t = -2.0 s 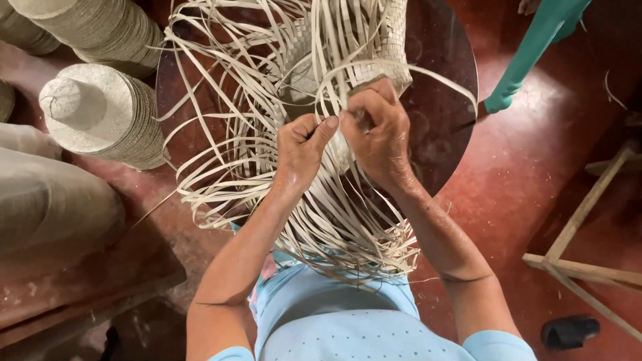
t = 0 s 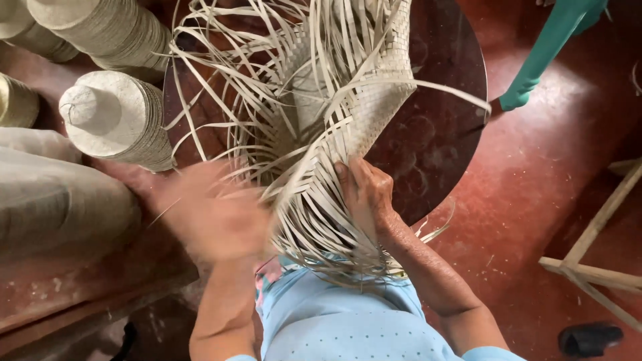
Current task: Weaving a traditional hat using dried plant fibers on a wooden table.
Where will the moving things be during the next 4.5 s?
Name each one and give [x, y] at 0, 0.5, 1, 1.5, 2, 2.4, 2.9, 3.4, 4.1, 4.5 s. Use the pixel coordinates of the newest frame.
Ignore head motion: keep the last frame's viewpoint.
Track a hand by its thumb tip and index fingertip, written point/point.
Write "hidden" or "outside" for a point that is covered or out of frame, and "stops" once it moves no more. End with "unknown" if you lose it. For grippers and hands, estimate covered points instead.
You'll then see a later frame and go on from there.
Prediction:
partly woven straw hat with loose fibers: [331, 108] [328, 110] [327, 112] [329, 109] [323, 114] [318, 114] [316, 110] [318, 109] [321, 115] [321, 116]
left hand: [179, 170]/[184, 173] [376, 153]/[352, 159] [174, 170]/[180, 158] [323, 140]/[309, 141] [316, 152]/[314, 154] [314, 154]/[323, 157] [316, 156]/[324, 157] [316, 144]/[323, 144] [328, 147]/[330, 154] [330, 140]/[334, 141]
right hand: [338, 167]/[348, 179] [347, 177]/[352, 187] [339, 170]/[349, 185] [340, 170]/[348, 186] [331, 159]/[341, 176] [337, 141]/[333, 136] [312, 145]/[316, 150] [317, 135]/[325, 144] [332, 171]/[332, 167] [350, 177]/[341, 180]

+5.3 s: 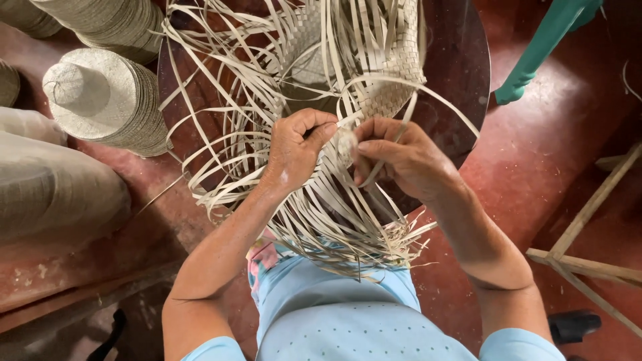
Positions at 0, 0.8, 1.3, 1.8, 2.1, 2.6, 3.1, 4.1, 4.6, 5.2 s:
left hand: [336, 125]/[341, 123] [337, 126]/[332, 135] [341, 123]/[336, 135] [346, 121]/[335, 136] [350, 122]/[343, 134] [348, 129]/[330, 141] [350, 120]/[334, 140] [359, 117]/[353, 125] [355, 124]/[336, 135] [355, 112]/[344, 128]
right hand: [357, 148]/[351, 145] [361, 118]/[344, 105] [349, 146]/[352, 148] [361, 151]/[365, 142] [358, 152]/[358, 155] [379, 109]/[361, 97] [361, 103]/[363, 111] [369, 149]/[372, 152] [379, 113]/[368, 107] [357, 98]/[359, 104]

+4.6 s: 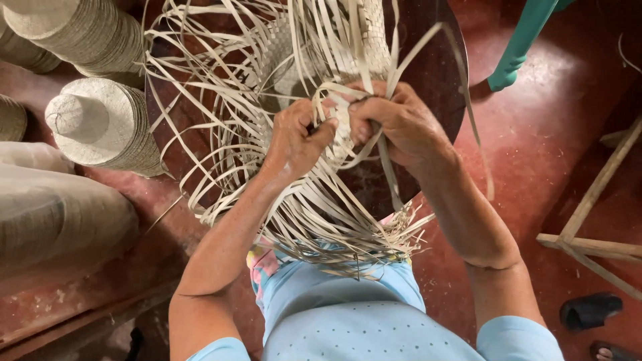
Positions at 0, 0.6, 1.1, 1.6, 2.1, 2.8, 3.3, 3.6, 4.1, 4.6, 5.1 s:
partly woven straw hat with loose fibers: [313, 104] [312, 103] [311, 100] [310, 105] [312, 102] [317, 103] [315, 104] [316, 103] [310, 95] [306, 87] [312, 93]
left hand: [336, 126]/[319, 138] [334, 114]/[324, 131] [331, 111]/[315, 133] [338, 118]/[314, 136] [340, 114]/[333, 108] [266, 76]/[252, 88] [336, 111]/[328, 104] [337, 115]/[324, 104] [344, 116]/[329, 112] [346, 103]/[338, 108] [348, 206]/[343, 208]
right hand: [357, 113]/[346, 108] [334, 101]/[337, 106] [351, 109]/[359, 118] [440, 137]/[467, 120] [347, 182]/[354, 167] [370, 185]/[362, 184] [371, 193]/[353, 180] [355, 141]/[351, 128] [340, 116]/[338, 106] [298, 215]/[307, 212] [373, 126]/[405, 103]

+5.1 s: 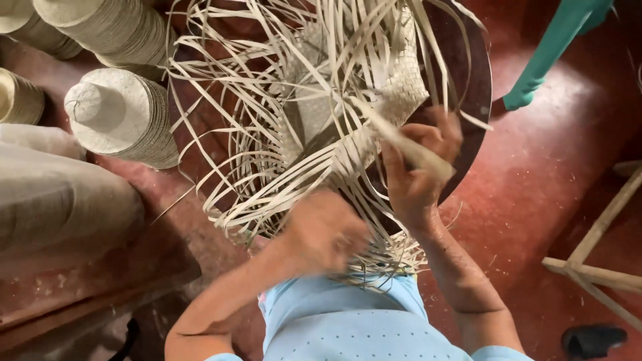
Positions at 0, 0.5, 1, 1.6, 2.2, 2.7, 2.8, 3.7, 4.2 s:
left hand: [364, 220]/[360, 222] [356, 142]/[328, 136] [338, 142]/[334, 145] [338, 146]/[338, 149] [335, 140]/[337, 144] [341, 139]/[347, 140] [347, 136]/[347, 137] [348, 138]/[351, 136] [347, 131]/[349, 135]
right hand: [393, 141]/[429, 122] [352, 159]/[356, 173] [348, 159]/[355, 175] [333, 131]/[333, 129] [340, 124]/[334, 128] [347, 153]/[345, 154] [349, 172]/[351, 168] [376, 138]/[366, 137] [351, 114]/[369, 132]

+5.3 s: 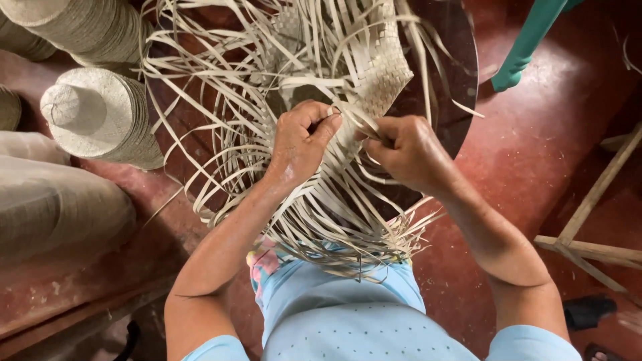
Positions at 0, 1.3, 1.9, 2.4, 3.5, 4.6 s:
left hand: [336, 117]/[331, 129] [336, 114]/[313, 135] [337, 113]/[320, 137] [345, 113]/[335, 133] [348, 111]/[330, 130] [355, 115]/[347, 118]
right hand: [361, 155]/[364, 157] [348, 94]/[348, 105] [362, 112]/[370, 121] [384, 133]/[380, 131] [364, 91]/[374, 86] [411, 127]/[412, 123]

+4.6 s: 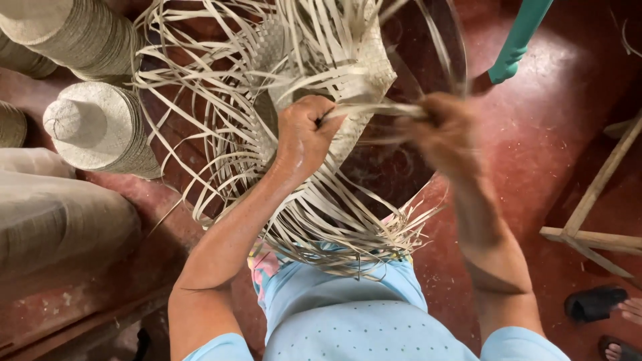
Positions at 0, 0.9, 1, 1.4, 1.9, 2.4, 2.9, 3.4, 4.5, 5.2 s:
partly woven straw hat with loose fibers: [307, 106] [309, 103] [309, 102] [310, 102] [311, 104] [311, 102] [310, 103] [311, 96] stops
left hand: [346, 116]/[339, 120] [338, 115]/[337, 119] [336, 114]/[334, 119] [336, 111]/[330, 123] [339, 109]/[331, 127] [289, 15]/[280, 55] [292, 83]/[276, 90] [338, 104]/[319, 107] [341, 83]/[320, 107] [290, 117]/[295, 120]
right hand: [403, 125]/[403, 121] [364, 190]/[370, 189] [362, 190]/[365, 181] [439, 199]/[440, 193] [415, 222]/[380, 196] [350, 169]/[359, 181] [345, 179]/[356, 186] [338, 185]/[347, 186] [312, 127]/[313, 127] [358, 131]/[363, 134]

